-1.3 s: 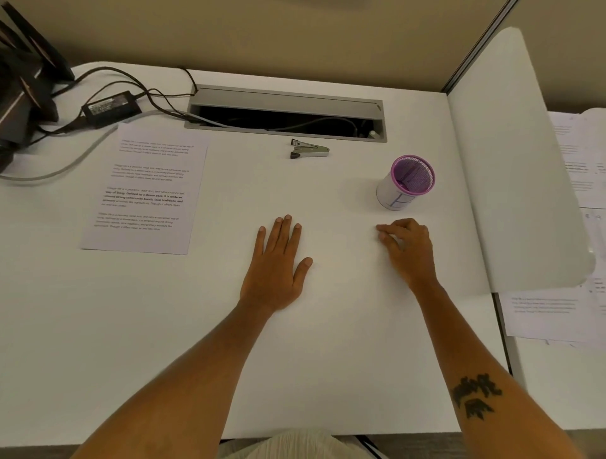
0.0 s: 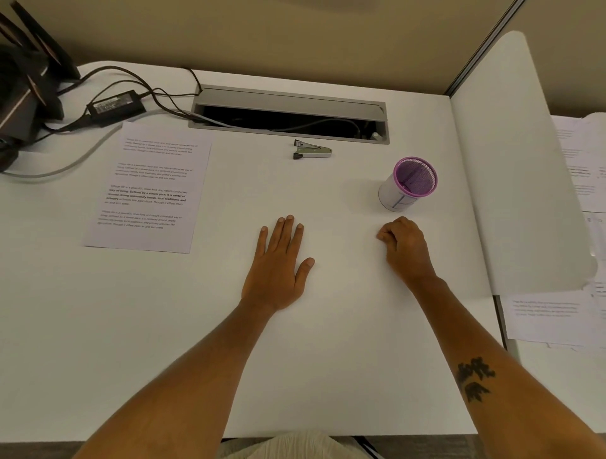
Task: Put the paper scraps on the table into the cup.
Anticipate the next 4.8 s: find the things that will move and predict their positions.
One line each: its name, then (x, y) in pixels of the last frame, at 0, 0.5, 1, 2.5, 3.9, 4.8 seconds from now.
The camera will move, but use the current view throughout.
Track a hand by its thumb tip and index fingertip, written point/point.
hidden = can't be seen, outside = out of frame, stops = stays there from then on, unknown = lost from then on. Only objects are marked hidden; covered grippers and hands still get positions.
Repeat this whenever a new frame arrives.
tiny paper scrap: (378, 237) (412, 195) (425, 165) hidden hidden hidden
tiny paper scrap: hidden hidden hidden (380, 235) (424, 172) hidden
right hand: (390, 234)/(385, 238) (421, 199)/(418, 199) (434, 166)/(431, 161) (387, 235)/(386, 235) (432, 171)/(430, 170) (381, 250)/(381, 237)

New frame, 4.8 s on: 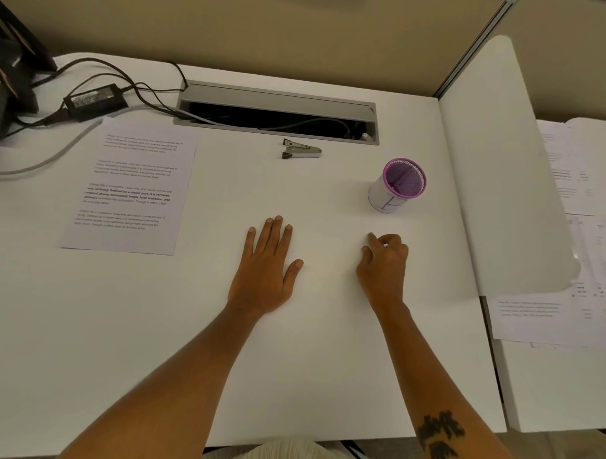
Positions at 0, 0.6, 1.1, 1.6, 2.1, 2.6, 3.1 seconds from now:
tiny paper scrap: hidden (361, 238) (377, 217) (394, 193) (413, 166) (410, 174) hidden
right hand: (370, 252)/(370, 238) (366, 239)/(368, 238) (366, 234)/(364, 244) (365, 237)/(368, 240) (422, 169)/(419, 173) (415, 171)/(419, 172) (404, 178)/(411, 185)

